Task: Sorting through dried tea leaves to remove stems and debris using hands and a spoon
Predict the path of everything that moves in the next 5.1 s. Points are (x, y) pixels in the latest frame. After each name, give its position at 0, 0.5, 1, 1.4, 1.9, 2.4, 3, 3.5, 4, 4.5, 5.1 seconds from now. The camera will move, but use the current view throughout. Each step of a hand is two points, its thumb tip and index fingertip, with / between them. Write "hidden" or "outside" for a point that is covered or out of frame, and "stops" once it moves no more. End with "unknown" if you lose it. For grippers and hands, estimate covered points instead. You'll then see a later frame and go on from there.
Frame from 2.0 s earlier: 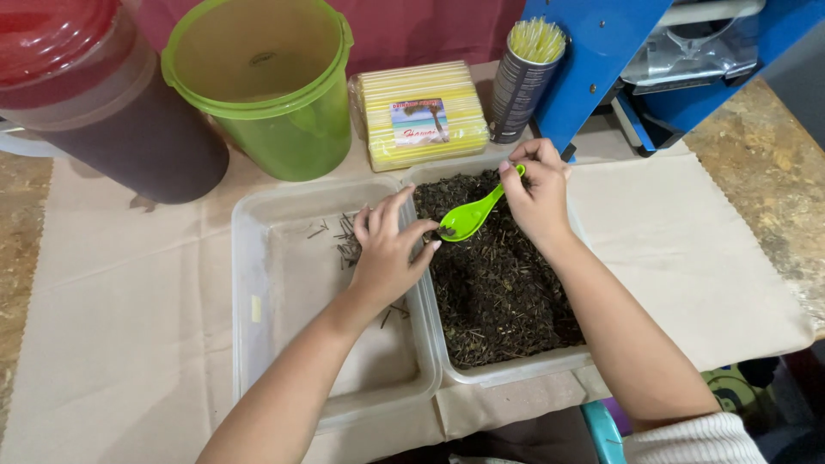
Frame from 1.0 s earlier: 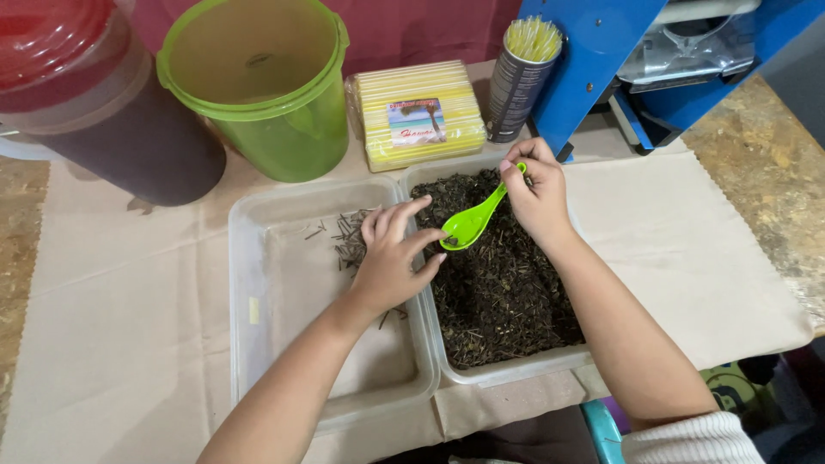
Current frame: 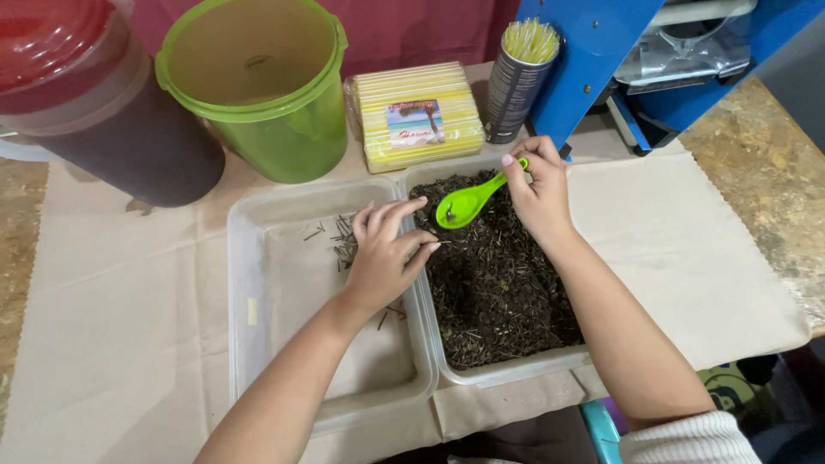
green plastic spoon: (474, 197) (460, 197) (459, 215) (449, 221) (448, 222) (448, 221) (448, 218) (449, 221) (464, 206) (468, 205) (455, 244)
left hand: (436, 244)/(432, 243) (394, 221)/(391, 220) (401, 230)/(410, 212) (414, 227)/(415, 211) (412, 224)/(414, 222) (412, 225)/(415, 222) (416, 231)/(416, 219) (414, 235)/(415, 215) (421, 242)/(428, 227) (422, 232)/(422, 232) (408, 226)/(402, 217)
right hand: (507, 157)/(509, 178) (469, 194)/(476, 182) (468, 201)/(471, 196) (458, 208)/(459, 203) (456, 206)/(459, 205) (459, 204)/(462, 203) (460, 201)/(462, 199) (459, 204)/(462, 203) (479, 183)/(478, 182) (483, 179)/(483, 180) (452, 218)/(457, 220)

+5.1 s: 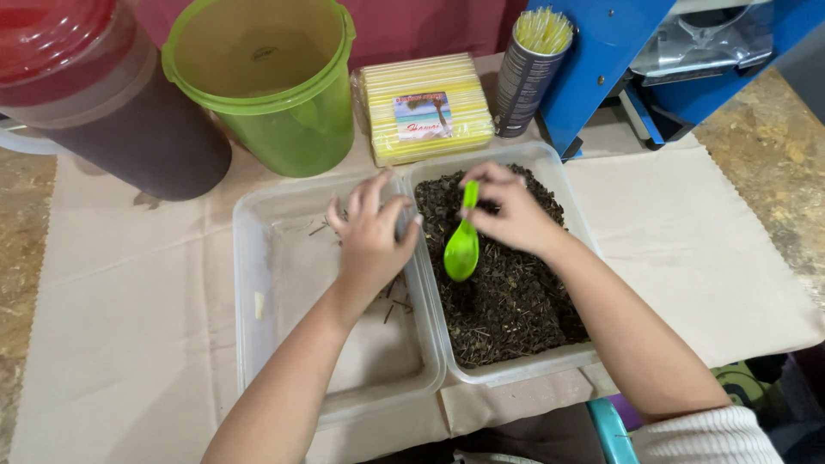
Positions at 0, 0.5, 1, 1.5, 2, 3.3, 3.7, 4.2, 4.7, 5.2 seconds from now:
green plastic spoon: (464, 237) (486, 202) (574, 262) (525, 255) (513, 180) (529, 268) (520, 273) (506, 229) (506, 221) (503, 206)
left hand: (416, 220)/(411, 210) (428, 234)/(419, 214) (428, 231)/(419, 213) (427, 231)/(419, 215) (427, 230)/(419, 214) (428, 231)/(420, 214) (430, 230)/(424, 214) (469, 284)/(482, 269) (438, 268)/(434, 267) (433, 251)/(430, 226)
right hand: (461, 212)/(465, 213) (485, 183)/(500, 179) (555, 232)/(572, 219) (512, 218)/(526, 217) (519, 174)/(526, 169) (539, 247)/(548, 247) (519, 246)/(534, 252) (517, 194)/(516, 198) (513, 211)/(511, 197) (513, 200)/(514, 190)

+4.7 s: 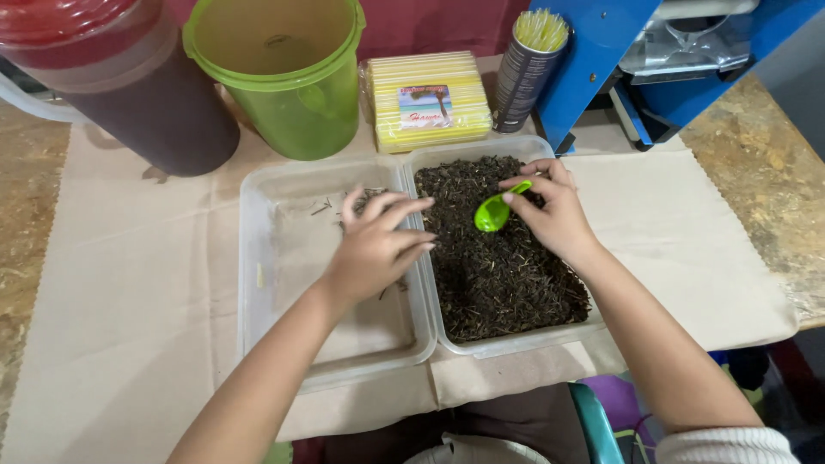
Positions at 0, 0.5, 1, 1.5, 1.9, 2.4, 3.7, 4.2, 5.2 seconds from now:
green plastic spoon: (499, 208) (496, 192) (490, 177) (537, 223) (531, 239) (504, 209) (500, 189) (490, 205) (562, 217)
left hand: (432, 245)/(428, 246) (429, 231)/(427, 208) (456, 220)/(459, 198) (458, 222)/(459, 205) (464, 230)/(463, 220) (472, 246)/(474, 227) (468, 240)/(458, 236) (461, 225)/(460, 225) (465, 231)/(456, 231)
right hand: (505, 198)/(504, 185) (506, 186)/(507, 178) (510, 171)/(509, 165) (555, 206)/(557, 209) (553, 230)/(560, 231) (523, 179)/(528, 189) (523, 180)/(518, 171) (502, 205)/(502, 193) (586, 213)/(582, 207)

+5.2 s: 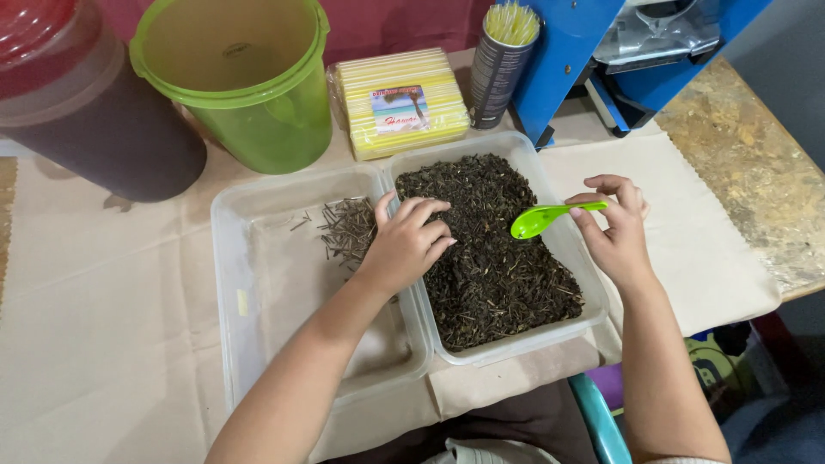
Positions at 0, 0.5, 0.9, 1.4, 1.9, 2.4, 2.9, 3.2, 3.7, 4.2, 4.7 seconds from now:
green plastic spoon: (548, 215) (547, 227) (538, 213) (521, 219) (505, 232) (502, 235) (510, 223) (510, 232) (555, 235) (575, 278) (519, 243)
left hand: (452, 238)/(443, 239) (451, 236)/(442, 240) (439, 222)/(430, 225) (453, 238)/(451, 230) (475, 253)/(454, 256) (463, 256)/(454, 259) (448, 242)/(447, 245) (395, 227)/(393, 207) (409, 215)/(399, 192) (410, 215)/(409, 187) (411, 215)/(409, 194)
right hand: (572, 210)/(568, 203) (566, 211)/(570, 212) (565, 193)/(566, 192) (544, 197)/(543, 197) (528, 211)/(525, 212) (527, 213)/(525, 213) (531, 211)/(529, 208) (521, 221)/(524, 216) (566, 227)/(575, 227) (560, 248)/(575, 242) (502, 206)/(520, 216)

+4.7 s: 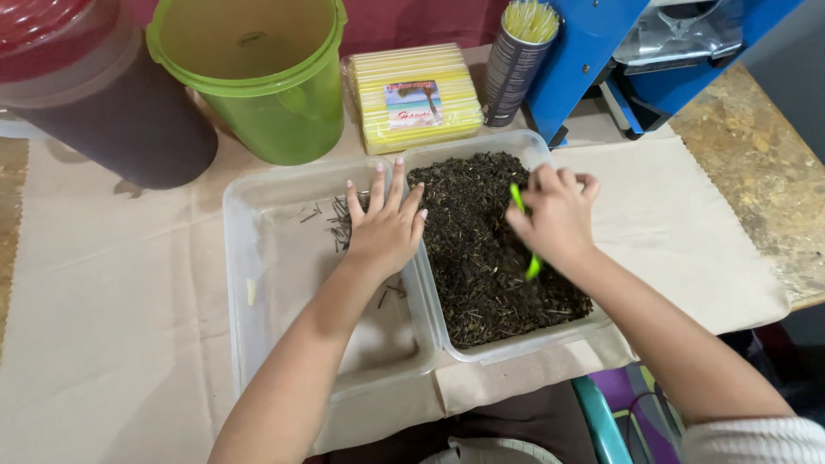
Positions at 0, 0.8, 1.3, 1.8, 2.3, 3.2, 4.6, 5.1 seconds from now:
green plastic spoon: (528, 242) (537, 281) (501, 160) (490, 154) (482, 165) (478, 175) (474, 187) (471, 183)
left hand: (423, 210)/(420, 190) (422, 212)/(421, 191) (424, 211)/(421, 193) (430, 214)/(425, 196) (430, 214)/(430, 202) (430, 211)/(436, 195) (434, 215)/(431, 215) (397, 192)/(394, 187)
right hand: (513, 205)/(530, 215) (517, 245)/(536, 252) (490, 161)/(499, 150) (504, 143)/(513, 145) (492, 151)/(506, 153) (497, 150)/(504, 159) (490, 158)/(495, 166) (488, 166)/(489, 168)

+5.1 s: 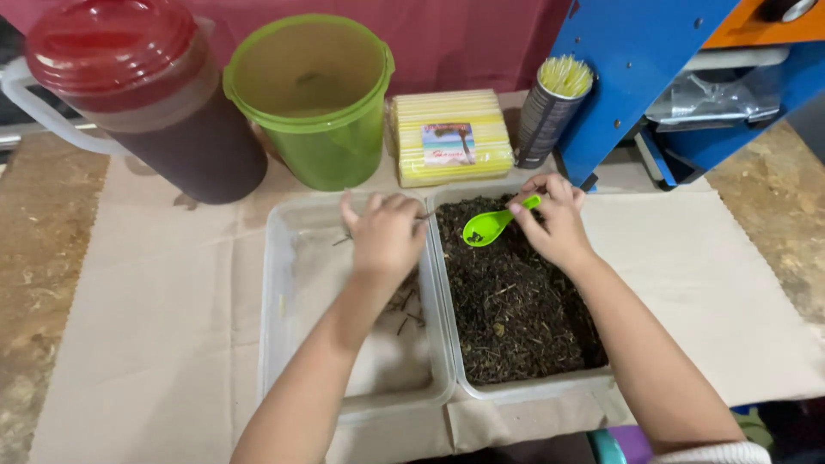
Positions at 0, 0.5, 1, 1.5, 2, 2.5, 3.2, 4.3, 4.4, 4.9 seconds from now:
green plastic spoon: (496, 222) (497, 222) (503, 210) (579, 277) (567, 314) (534, 260) (525, 280) (505, 243) (510, 269) (529, 290)
left hand: (424, 225)/(422, 221) (446, 239)/(440, 215) (453, 242)/(440, 222) (449, 244)/(446, 236) (449, 243)/(447, 237) (450, 244)/(447, 238) (451, 243)/(448, 239) (461, 253)/(463, 236) (461, 255)/(463, 238) (463, 256)/(461, 245)
right hand: (514, 207)/(515, 208) (518, 203)/(519, 208) (523, 204)/(523, 199) (568, 245)/(591, 247) (548, 280)/(563, 278) (550, 263)/(551, 252) (543, 277)/(542, 271) (510, 256)/(510, 243) (519, 273)/(514, 262) (539, 275)/(538, 272)

